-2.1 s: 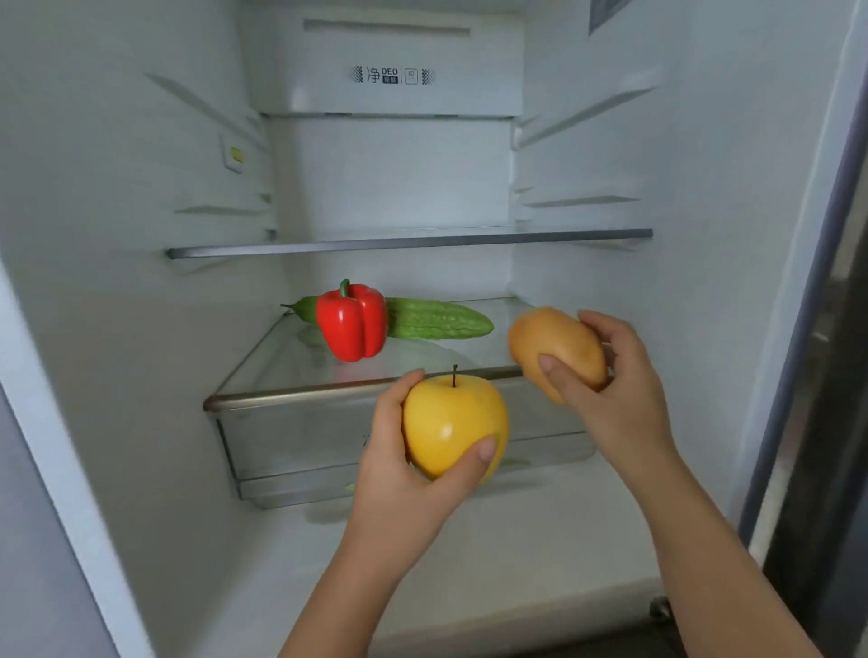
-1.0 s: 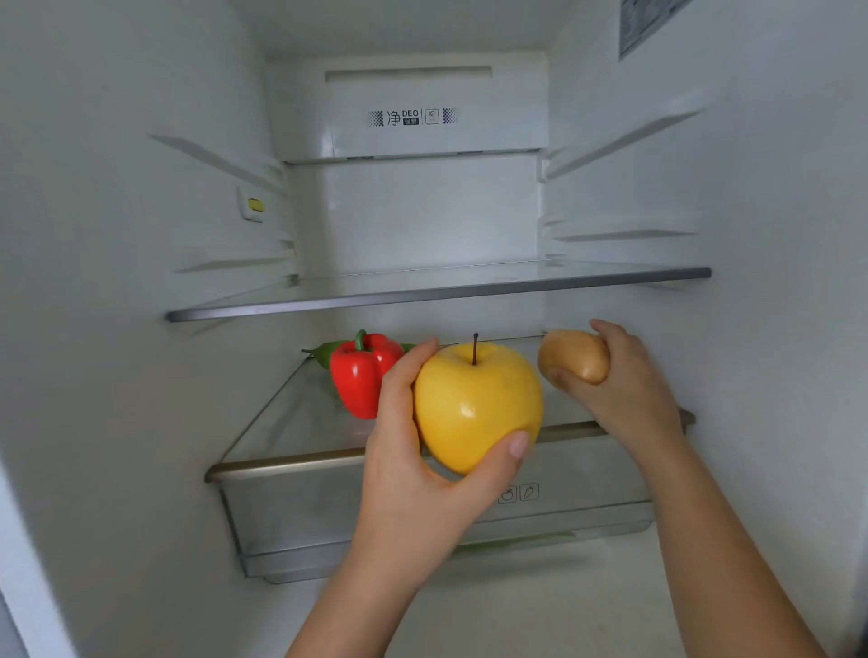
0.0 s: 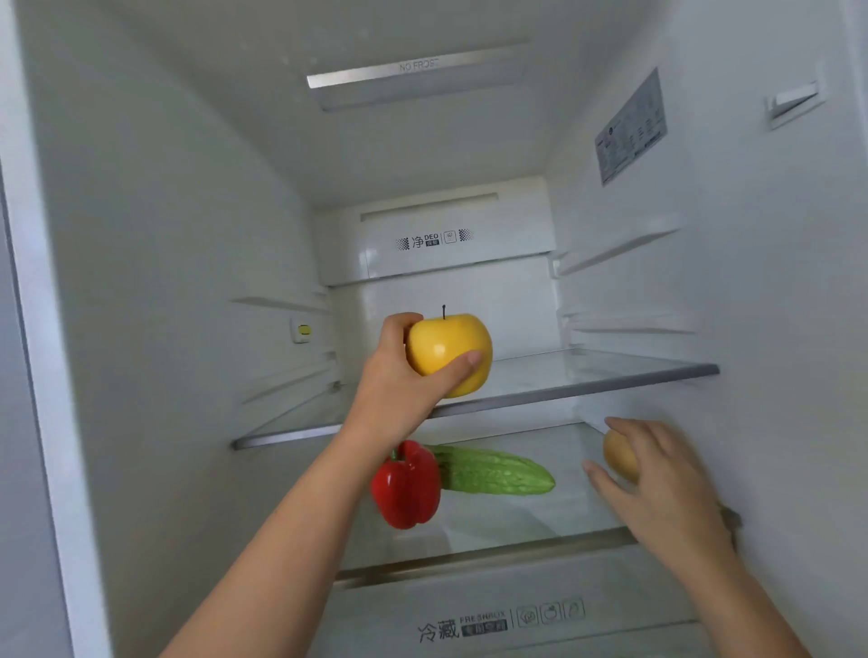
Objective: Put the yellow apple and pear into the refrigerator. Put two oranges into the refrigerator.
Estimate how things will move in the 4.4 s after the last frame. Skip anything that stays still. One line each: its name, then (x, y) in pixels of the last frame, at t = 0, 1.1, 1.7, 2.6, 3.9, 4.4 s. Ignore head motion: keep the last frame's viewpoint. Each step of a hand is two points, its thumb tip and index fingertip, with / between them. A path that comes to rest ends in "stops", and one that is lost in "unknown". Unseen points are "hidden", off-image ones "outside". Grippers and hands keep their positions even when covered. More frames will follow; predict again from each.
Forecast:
yellow apple: (449, 354) (474, 353) (451, 371) hidden hidden hidden
left hand: (476, 350)/(430, 313) (489, 370)/(437, 311) outside/(376, 619) unknown
right hand: (589, 471)/(606, 427) (594, 465)/(611, 429) (454, 629)/(466, 554) unknown

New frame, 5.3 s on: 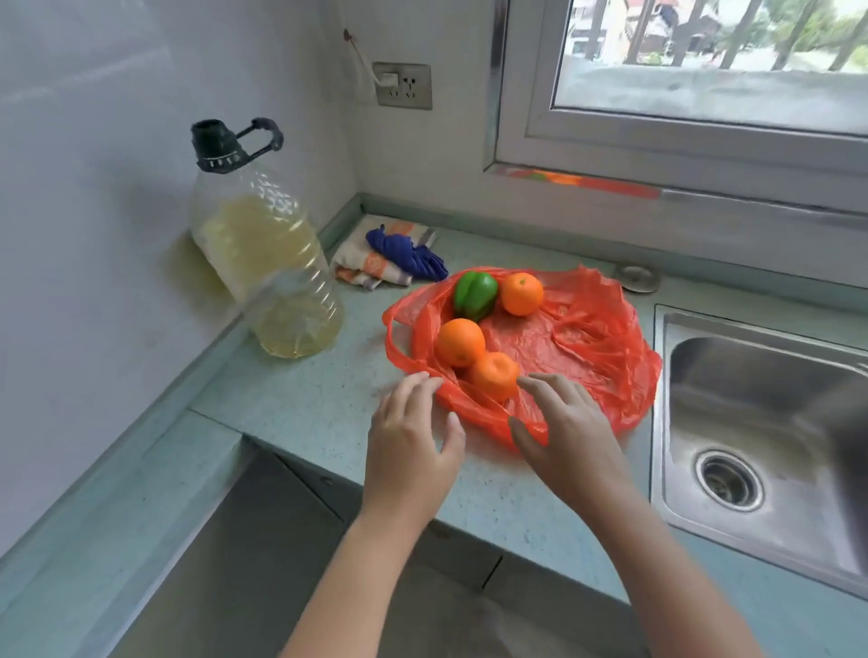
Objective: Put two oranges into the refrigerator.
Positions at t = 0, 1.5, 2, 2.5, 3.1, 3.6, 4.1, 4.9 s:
round orange: (460, 342) (472, 334) (472, 331) (479, 342) (499, 349) (648, 440) hidden hidden
flattened orange: (494, 376) (517, 376) (526, 350) (535, 367) (563, 376) (769, 515) hidden hidden
left hand: (452, 411)/(439, 382) (483, 345)/(475, 298) (487, 337)/(465, 294) (492, 350)/(473, 303) (510, 363)/(503, 312) (660, 479)/(677, 397) unknown
right hand: (512, 424)/(518, 385) (497, 373)/(516, 348) (508, 356)/(533, 329) (517, 374)/(552, 341) (533, 388)/(598, 360) (693, 506)/(824, 506) unknown

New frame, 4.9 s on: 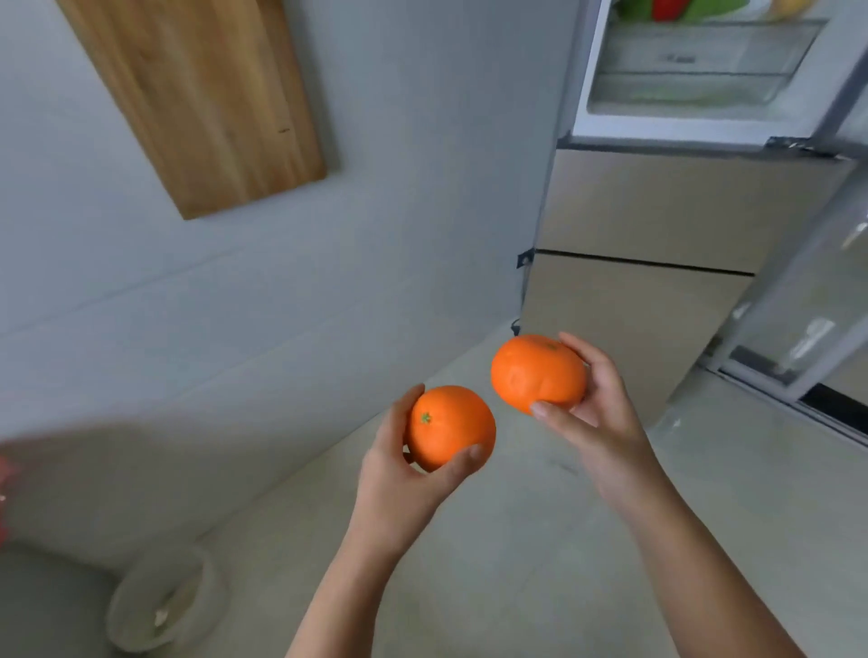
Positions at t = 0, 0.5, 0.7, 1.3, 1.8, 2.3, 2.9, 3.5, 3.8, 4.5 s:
round orange: (450, 430) (532, 300) (588, 253) (661, 148) (679, 55) outside outside outside stops
flattened orange: (540, 374) (621, 253) (679, 210) (739, 119) (731, 41) outside outside outside outside outside
left hand: (482, 449)/(429, 380) (550, 303)/(525, 260) (608, 250)/(585, 215) (682, 135)/(657, 121) (693, 42)/(679, 27) outside outside outside outside outside
right hand: (538, 412)/(554, 335) (619, 281)/(647, 251) (670, 235)/(701, 210) (734, 141)/(757, 122) (720, 63)/(756, 34) outside outside outside outside outside

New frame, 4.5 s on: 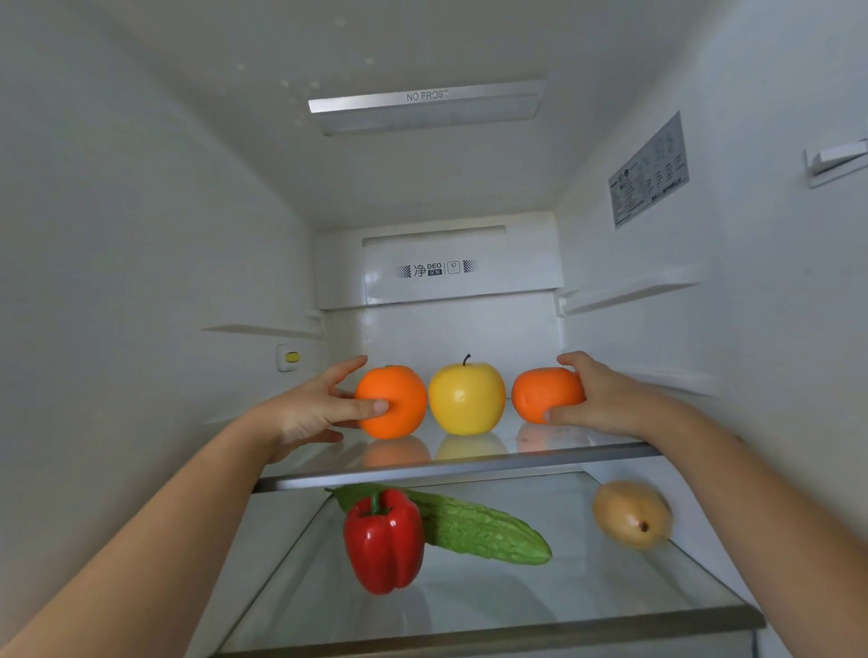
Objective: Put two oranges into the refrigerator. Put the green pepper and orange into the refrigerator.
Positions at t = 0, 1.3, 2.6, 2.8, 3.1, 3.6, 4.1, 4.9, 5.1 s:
flattened orange: (548, 395) (446, 492) hidden hidden hidden hidden hidden hidden hidden
left hand: (392, 412)/(376, 354) outside unknown
right hand: (539, 414)/(552, 350) outside unknown

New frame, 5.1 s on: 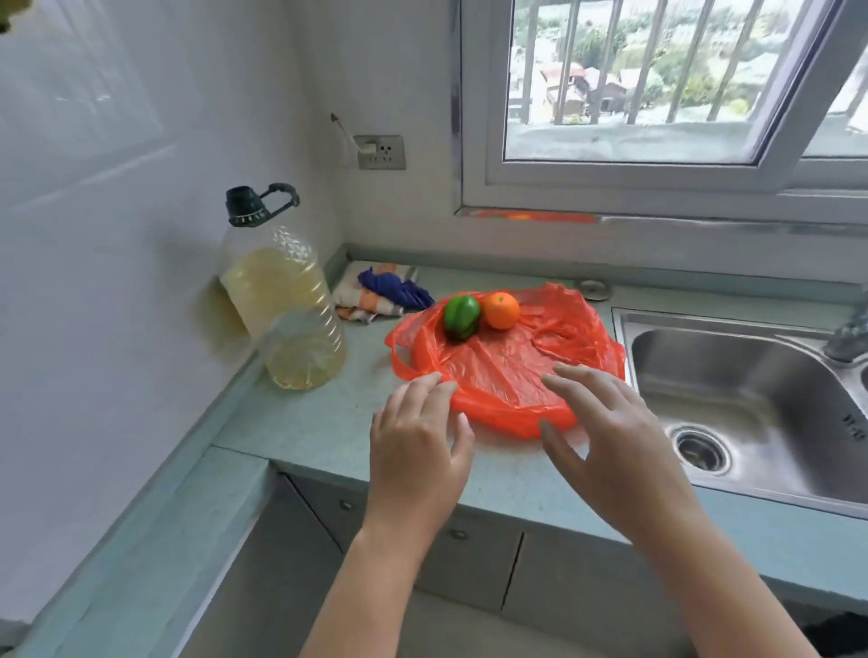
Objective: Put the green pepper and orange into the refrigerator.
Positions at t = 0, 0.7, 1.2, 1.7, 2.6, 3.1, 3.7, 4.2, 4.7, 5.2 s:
round orange: (500, 311) (500, 311) (500, 311) (499, 311) (512, 311) (539, 282) (601, 357) outside hidden hidden
green bell pepper: (461, 317) (461, 317) (461, 317) (467, 315) (473, 306) (477, 271) (522, 321) (759, 543) hidden hidden
left hand: (460, 414)/(452, 389) (435, 306)/(433, 297) (460, 301)/(454, 295) (480, 311)/(458, 295) (485, 303)/(459, 283) (489, 270)/(466, 246) (522, 340)/(522, 284) (746, 598)/(794, 485) unknown
right hand: (544, 416)/(546, 379) (497, 308)/(503, 289) (505, 307)/(511, 286) (489, 312)/(502, 290) (499, 318)/(519, 288) (518, 291)/(550, 254) (559, 356)/(630, 322) outside unknown

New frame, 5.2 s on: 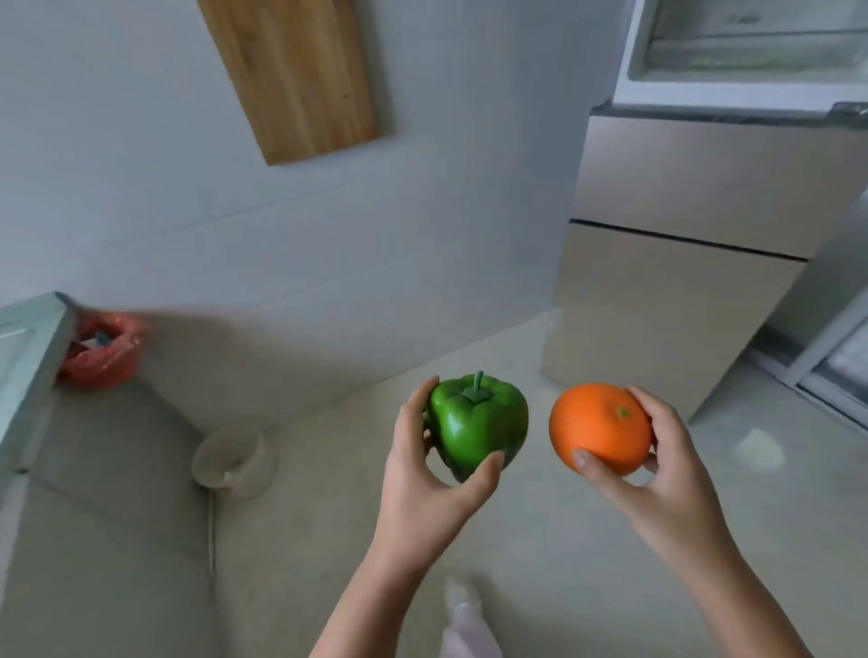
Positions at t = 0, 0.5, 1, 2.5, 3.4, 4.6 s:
round orange: (601, 430) (726, 240) (791, 175) outside outside outside
green bell pepper: (477, 425) (626, 224) (712, 153) outside outside outside
left hand: (504, 463)/(449, 375) (643, 247)/(609, 201) (726, 165)/(694, 139) outside outside outside
right hand: (564, 457)/(616, 383) (695, 259)/(758, 206) (763, 188)/(819, 149) outside outside outside

